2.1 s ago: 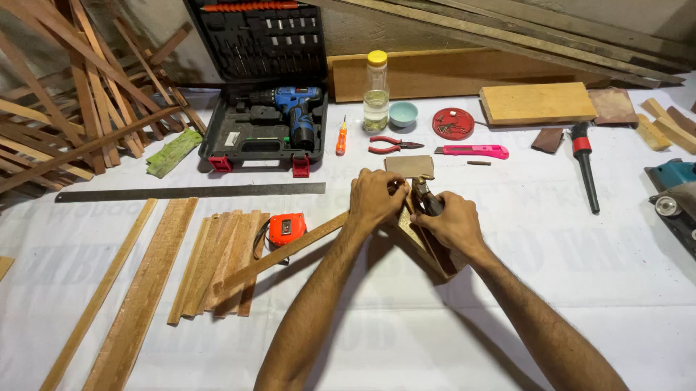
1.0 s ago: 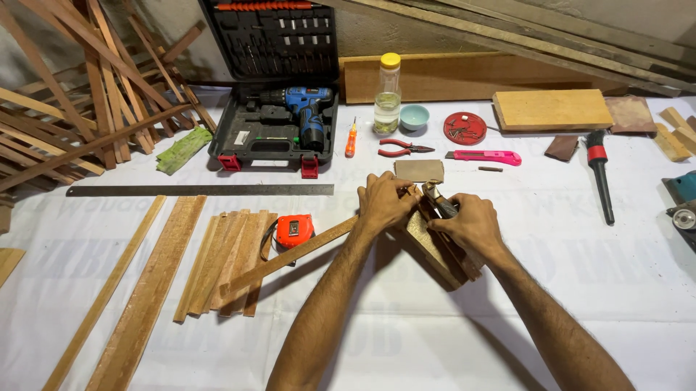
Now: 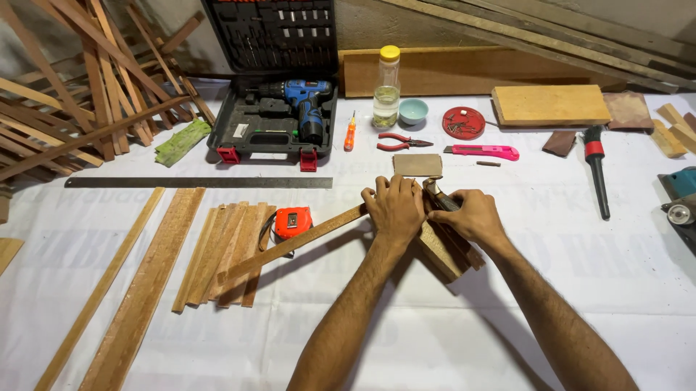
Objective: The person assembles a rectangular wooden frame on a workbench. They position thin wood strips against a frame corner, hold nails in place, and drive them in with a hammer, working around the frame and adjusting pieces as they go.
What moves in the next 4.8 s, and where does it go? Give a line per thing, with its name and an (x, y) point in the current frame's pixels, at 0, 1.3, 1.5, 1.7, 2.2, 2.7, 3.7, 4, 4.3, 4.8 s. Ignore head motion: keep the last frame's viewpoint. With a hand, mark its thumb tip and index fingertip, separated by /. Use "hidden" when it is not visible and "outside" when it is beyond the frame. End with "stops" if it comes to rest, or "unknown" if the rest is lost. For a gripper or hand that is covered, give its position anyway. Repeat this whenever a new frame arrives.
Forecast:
claw hammer: (443, 199) (444, 158) (435, 167) (438, 164) (433, 172) (431, 177) (435, 173) (431, 175) (445, 178) (452, 210)
L-shaped wooden frame: (326, 227) (328, 227) (328, 225) (327, 225) (329, 227) (327, 226) (325, 232) (322, 232) (322, 232) (314, 250)
left hand: (419, 190)/(410, 187) (427, 206)/(411, 192) (427, 208)/(411, 187) (425, 203)/(412, 187) (423, 204)/(411, 190) (424, 203)/(408, 188) (428, 207)/(401, 181) (424, 206)/(399, 181) (428, 208)/(399, 177) (410, 199)/(417, 185)
right hand: (431, 216)/(447, 208) (440, 172)/(446, 168) (435, 181)/(444, 181) (436, 179)/(441, 169) (432, 186)/(439, 176) (429, 192)/(441, 190) (432, 187)/(440, 181) (428, 187)/(436, 184) (435, 192)/(451, 196) (434, 234)/(455, 221)

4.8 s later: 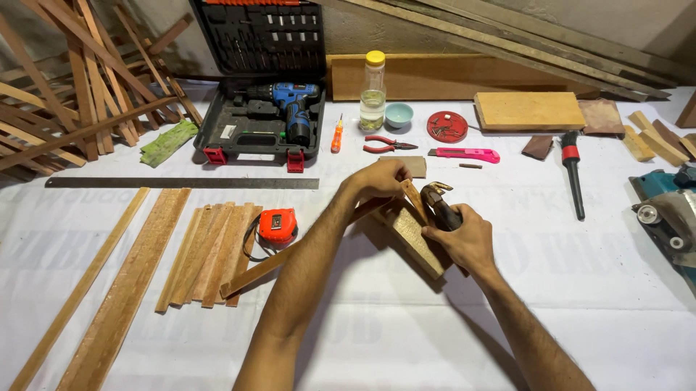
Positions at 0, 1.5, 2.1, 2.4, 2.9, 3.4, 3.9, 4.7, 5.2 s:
claw hammer: (440, 207) (431, 198) (434, 170) (426, 167) (420, 173) (420, 175) (436, 172) (478, 203) (484, 209)
L-shaped wooden frame: (304, 247) (312, 219) (314, 218) (311, 217) (312, 218) (314, 218) (317, 225) (291, 256) (338, 226)
left hand: (400, 197)/(406, 183) (395, 189)/(390, 164) (408, 193)/(383, 166) (406, 193)/(384, 167) (407, 192)/(385, 168) (412, 189)/(388, 168) (412, 195)/(397, 172) (399, 206)/(412, 184) (372, 184)/(370, 168)
right hand: (423, 230)/(444, 218) (416, 217)/(438, 206) (428, 175)/(434, 173) (417, 171)/(425, 163) (411, 176)/(418, 174) (411, 181)/(418, 177) (432, 176)/(438, 171) (474, 214)/(484, 198) (439, 268)/(453, 223)

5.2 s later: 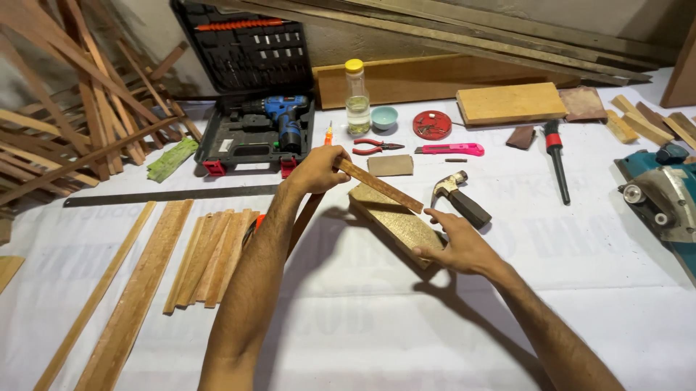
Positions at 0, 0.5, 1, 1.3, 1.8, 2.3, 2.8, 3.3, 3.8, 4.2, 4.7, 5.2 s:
L-shaped wooden frame: (307, 214) (295, 260) (288, 277) (269, 278) (230, 260) (230, 260) (230, 260) (230, 260) (230, 260) (230, 260) (298, 236) (296, 196)
long thin wood strip: hidden hidden hidden hidden hidden (137, 283) (112, 283) (154, 217) (291, 206) (366, 231) (387, 255) (369, 274)
thick wooden block: (398, 222) (402, 203) (400, 197) stops
orange tape measure: (260, 223) (260, 223) (260, 223) (274, 223) (265, 223) stops
left hand: (349, 179)/(347, 163) (325, 208)/(319, 200) (331, 219)/(323, 191) (277, 221)/(273, 205) (132, 249)/(121, 239) (140, 252)/(126, 248) (137, 240)/(131, 233) (149, 232)/(141, 223) (286, 230)/(276, 210) (361, 252)/(359, 238) (365, 215)/(362, 189) (358, 186)/(376, 172)
right hand: (414, 254)/(428, 211) (420, 238)/(436, 204) (382, 232)/(385, 193) (316, 230)/(304, 202) (194, 238)/(180, 225) (164, 230)/(142, 226) (159, 219)/(145, 215) (185, 192)/(180, 188) (314, 148)/(316, 140) (391, 160)/(393, 152) (415, 186)/(426, 166) (410, 192)/(411, 176)

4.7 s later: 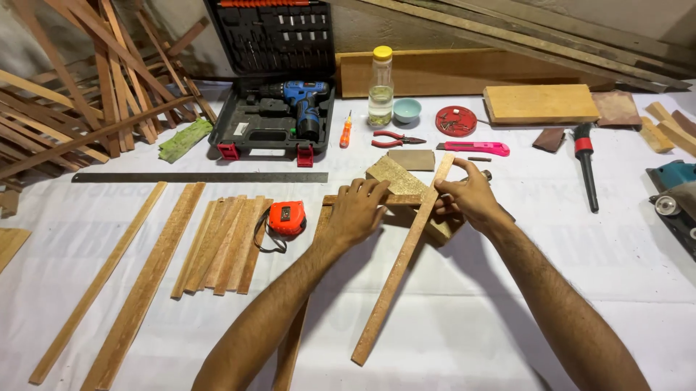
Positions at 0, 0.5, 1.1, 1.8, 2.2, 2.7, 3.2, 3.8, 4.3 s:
L-shaped wooden frame: (322, 226) (319, 186) (326, 186) (310, 209) (314, 207) (313, 212) (306, 201) (322, 182) (323, 198)
long thin wood strip: (407, 250) (388, 269) (385, 269) (357, 246) (355, 248) (340, 270) (340, 287) (260, 306) hidden
left hand: (387, 209)/(385, 182) (379, 179)/(399, 166) (388, 184)/(405, 167) (394, 216)/(399, 181) (392, 207)/(393, 207) (392, 209)/(394, 199) (415, 202)/(397, 187) (416, 195)/(414, 184) (415, 192)/(410, 184)
right hand: (439, 181)/(449, 162) (432, 187)/(433, 172) (419, 195)/(418, 174) (416, 182)/(421, 178) (421, 181)/(421, 177) (417, 186)/(417, 182) stops

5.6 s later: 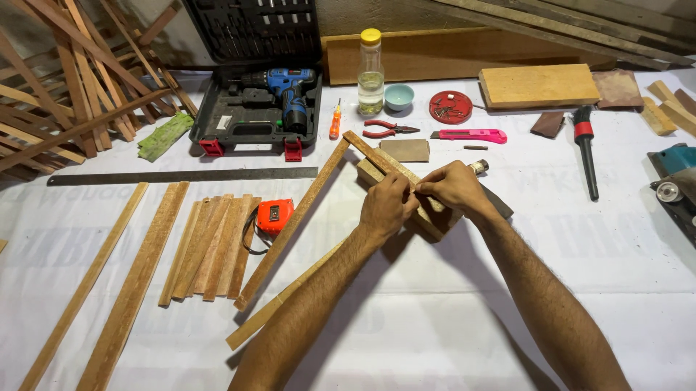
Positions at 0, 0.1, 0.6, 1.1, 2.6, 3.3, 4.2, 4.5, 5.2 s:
long thin wood strip: (314, 270) (314, 267) (318, 268) hidden (384, 218) stops
left hand: (417, 194)/(404, 192) (418, 194)/(405, 193) (415, 198)/(407, 188) (425, 189)/(416, 179) (444, 123)/(441, 120) (445, 121)/(446, 120) (446, 125)/(442, 122) (450, 123)/(445, 119) (450, 117)/(447, 106)
right hand: (420, 189)/(422, 186) (421, 189)/(422, 185) (423, 191)/(426, 188) (439, 183)/(439, 180) (457, 113)/(458, 112) (467, 118)/(466, 116) (461, 124)/(460, 119) (459, 125)/(460, 121) (462, 124)/(454, 108)

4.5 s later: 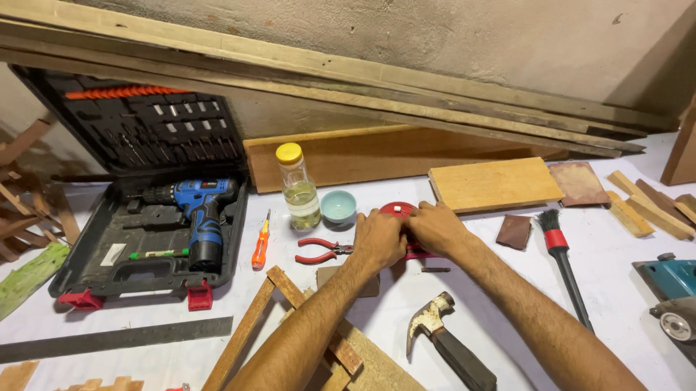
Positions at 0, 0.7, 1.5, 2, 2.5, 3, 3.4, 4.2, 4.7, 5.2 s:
claw hammer: (447, 343) (447, 343) (447, 343) (447, 326) (447, 332) (384, 330) (383, 324) (385, 321) (379, 328) (377, 329)
L-shaped wooden frame: (235, 343) (235, 343) (235, 343) (235, 343) (235, 343) (234, 346) (237, 335) (236, 339) (234, 328) (233, 327)
long thin wood strip: (331, 380) (331, 380) (331, 380) (331, 380) (331, 380) outside outside outside outside outside
small nail: hidden hidden (428, 268) (354, 346) (349, 370) (351, 373) (348, 376) hidden hidden (350, 363)
left hand: (403, 239)/(397, 232) (402, 232)/(398, 219) (430, 281)/(432, 265) (363, 347)/(363, 337) (360, 374)/(358, 364) (356, 377)/(355, 367) (354, 376)/(358, 365) (368, 379)/(364, 365) (369, 379)/(358, 366) (353, 371)/(348, 360)
right hand: (415, 235)/(415, 229) (418, 234)/(407, 216) (434, 268)/(438, 256) (436, 343)/(458, 305) (411, 335)/(423, 338) (368, 350)/(388, 343) (370, 346)/(389, 333) (374, 346)/(389, 330) (369, 351)/(385, 336) (367, 353)/(380, 333)

